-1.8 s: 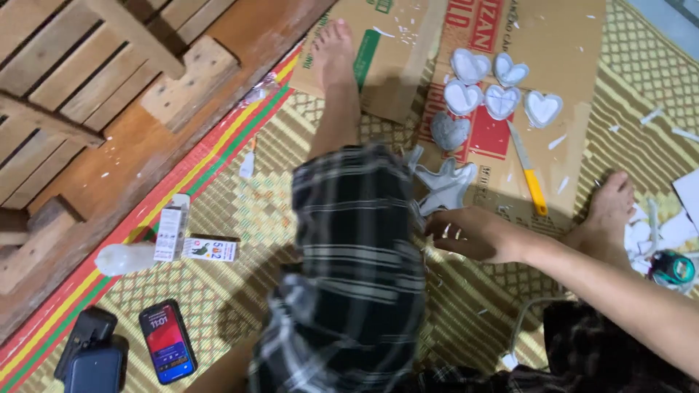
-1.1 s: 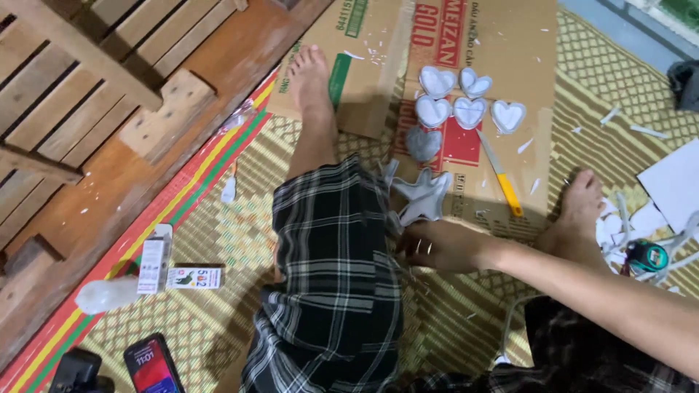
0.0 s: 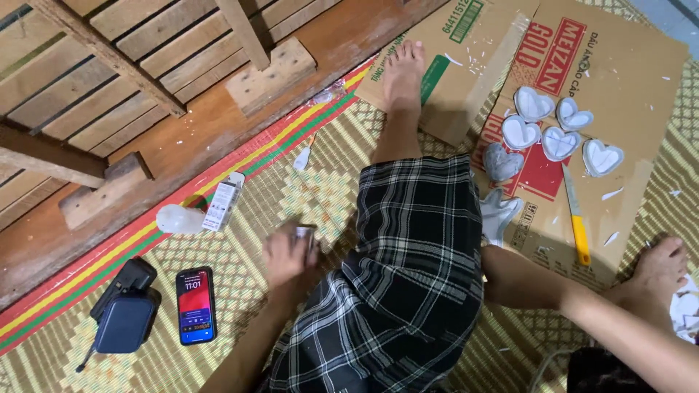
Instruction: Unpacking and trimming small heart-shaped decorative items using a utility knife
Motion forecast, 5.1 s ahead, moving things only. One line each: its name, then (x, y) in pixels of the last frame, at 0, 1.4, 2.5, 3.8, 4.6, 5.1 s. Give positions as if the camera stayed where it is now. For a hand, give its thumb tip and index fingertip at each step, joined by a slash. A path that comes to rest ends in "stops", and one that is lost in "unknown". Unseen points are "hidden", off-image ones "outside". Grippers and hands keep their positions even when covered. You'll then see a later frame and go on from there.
small white 502 glue box: (303, 235) outside (658, 146) (684, 126) (640, 112) (638, 65)
yellow-handled knife: (576, 215) (576, 215) (576, 215) (576, 215) (553, 229) outside
left hand: (322, 239)/(307, 233) (602, 140)/outside (620, 157)/(654, 133) (675, 94)/outside (648, 51)/(660, 80) outside/(635, 32)
right hand: (475, 284)/(479, 282) (676, 157)/outside (597, 160)/(630, 138) (572, 263)/(566, 252) (537, 258)/(545, 254) outside

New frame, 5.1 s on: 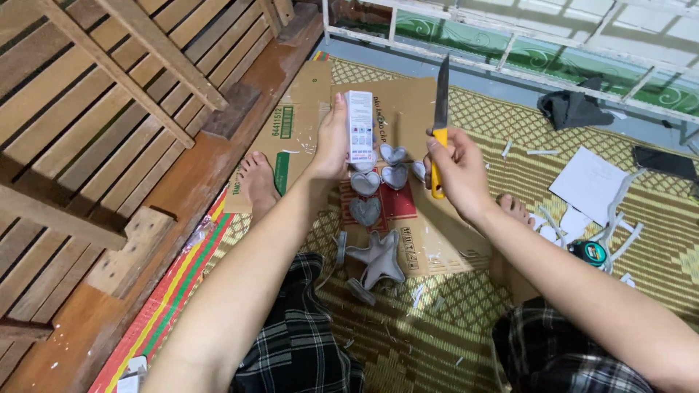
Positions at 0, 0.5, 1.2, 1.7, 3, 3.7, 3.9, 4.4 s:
small white 502 glue box: (360, 129) (358, 119) (344, 120) (347, 117) (354, 124) (376, 131) (375, 133) (390, 149)
yellow-handled knife: (440, 129) (443, 116) (432, 144) (420, 147) (427, 136) (415, 144) (417, 147) (415, 155)
left hand: (335, 96)/(358, 107) (384, 110)/(371, 102) (351, 127)/(352, 105) (348, 130)/(355, 103) (343, 135)/(359, 108) (359, 138)/(381, 117) (360, 135)/(381, 118) (372, 153)/(398, 132)
right hand: (435, 141)/(431, 134) (451, 129)/(438, 121) (456, 160)/(455, 141) (448, 162)/(445, 147) (452, 164)/(444, 153) (440, 167)/(435, 164) (443, 166)/(435, 160) (443, 173)/(435, 164)

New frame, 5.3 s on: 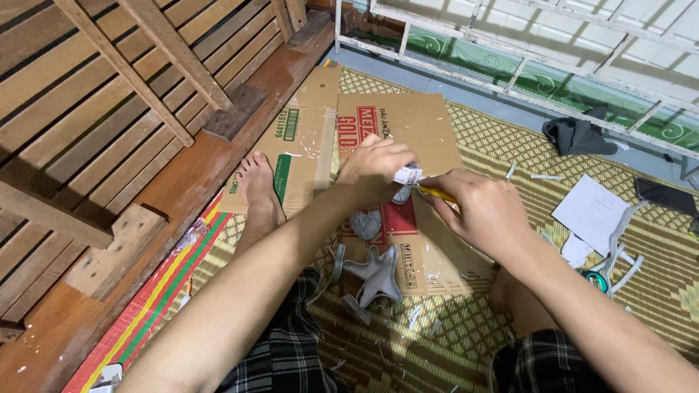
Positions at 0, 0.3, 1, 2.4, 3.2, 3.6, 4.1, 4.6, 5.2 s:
small white 502 glue box: (405, 176) (403, 182) (404, 186) (383, 174) (408, 201) (406, 205) (399, 218) (389, 219) (376, 239)
yellow-handled knife: (421, 188) (417, 192) (419, 198) (465, 154) (452, 177) (448, 178) (451, 180) (437, 187) (408, 207)
left hand: (406, 176)/(414, 164) (403, 178)/(408, 163) (396, 174)/(404, 172) (396, 197)/(399, 178) (408, 221)/(417, 201) (412, 234)/(418, 208) (395, 245)/(402, 209) (379, 249)/(397, 210) (364, 260)/(379, 234)
right hand: (438, 198)/(431, 190) (435, 202)/(429, 192) (440, 208)/(434, 199) (458, 195)/(455, 185) (421, 212)/(455, 211) (413, 214)/(452, 211) (409, 221)/(451, 217) (394, 229)/(437, 224) (373, 252)/(405, 249)

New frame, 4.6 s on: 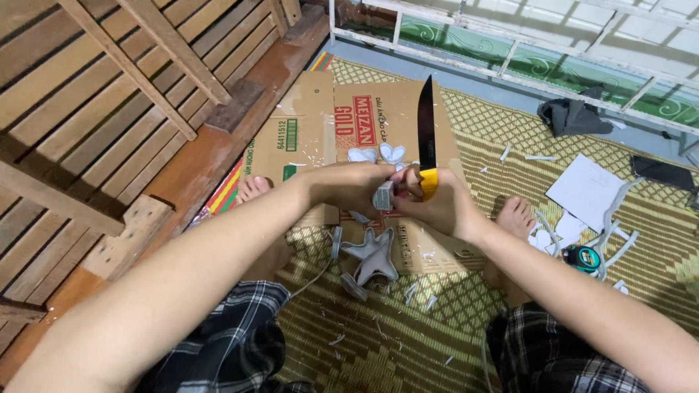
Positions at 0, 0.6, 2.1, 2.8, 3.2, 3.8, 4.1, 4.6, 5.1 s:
small white 502 glue box: (383, 195) (374, 217) (365, 230) (365, 229) (365, 225) (368, 222) (369, 219) (364, 219) (371, 193)
yellow-handled knife: (427, 162) (402, 184) (408, 191) (416, 183) (415, 182) (425, 178) (424, 171) (418, 173) (444, 159)
left hand: (375, 224)/(392, 188) (363, 239)/(378, 215) (350, 251)/(354, 234) (356, 254)/(363, 232) (358, 249)/(363, 226) (361, 247)/(370, 226) (362, 246)/(372, 224) (365, 246)/(374, 212) (372, 214)/(379, 175)
right hand: (387, 203)/(427, 197) (369, 228)/(400, 224) (357, 237)/(391, 227) (377, 236)/(415, 223) (373, 233)/(416, 217) (377, 224)/(420, 217) (383, 214)/(419, 209) (376, 224)/(416, 211) (391, 197)/(431, 196)

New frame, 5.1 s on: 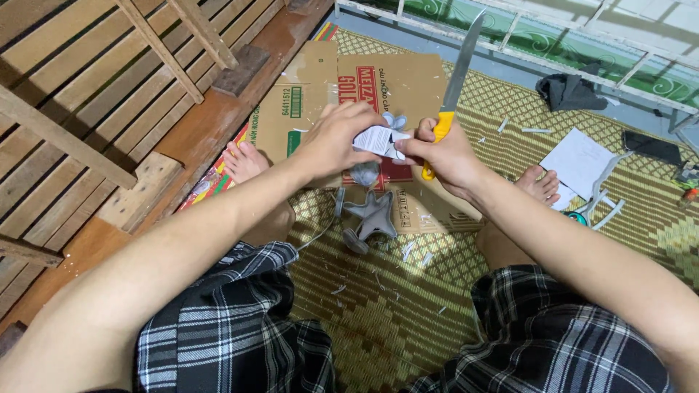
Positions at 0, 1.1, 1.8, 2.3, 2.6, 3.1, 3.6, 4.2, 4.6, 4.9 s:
small white 502 glue box: (377, 142) (379, 142) (379, 144) (375, 147) (378, 146) (375, 159) (375, 157) (376, 150) stops
left hand: (378, 163)/(385, 124) (381, 142)/(385, 124) (381, 158)/(384, 125) (375, 169)/(385, 129) (378, 164)/(384, 127) (375, 156)/(379, 139) (377, 157)/(385, 124) (379, 155)/(388, 116) stops

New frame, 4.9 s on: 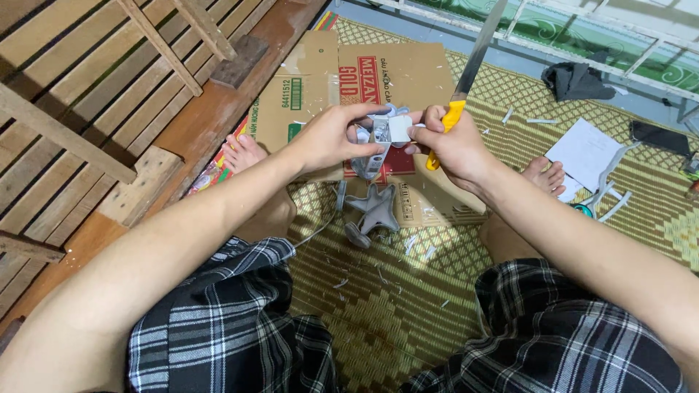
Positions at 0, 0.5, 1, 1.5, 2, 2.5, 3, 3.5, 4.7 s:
small white 502 glue box: (377, 142) (379, 140) (382, 142) (386, 148) (387, 153) (374, 140) stops
yellow-handled knife: (461, 94) (461, 93) (449, 97) (436, 103) (434, 105) (410, 120) (410, 127) (411, 125) (420, 127)
left hand: (379, 150)/(385, 109) (375, 153)/(379, 123) (383, 134)/(380, 117) (377, 113)/(381, 107) (371, 128)/(373, 119) (365, 144)/(362, 131) (367, 140)/(369, 134) (365, 130)/(367, 128) (344, 116)/(342, 111)
right hand: (410, 134)/(442, 135) (409, 132)/(441, 135) (396, 135)/(435, 136) (389, 144)/(426, 144) (383, 152)/(426, 147) (377, 162)/(414, 156) (381, 163)/(414, 157) (392, 165)/(419, 158) (410, 173)/(432, 164)

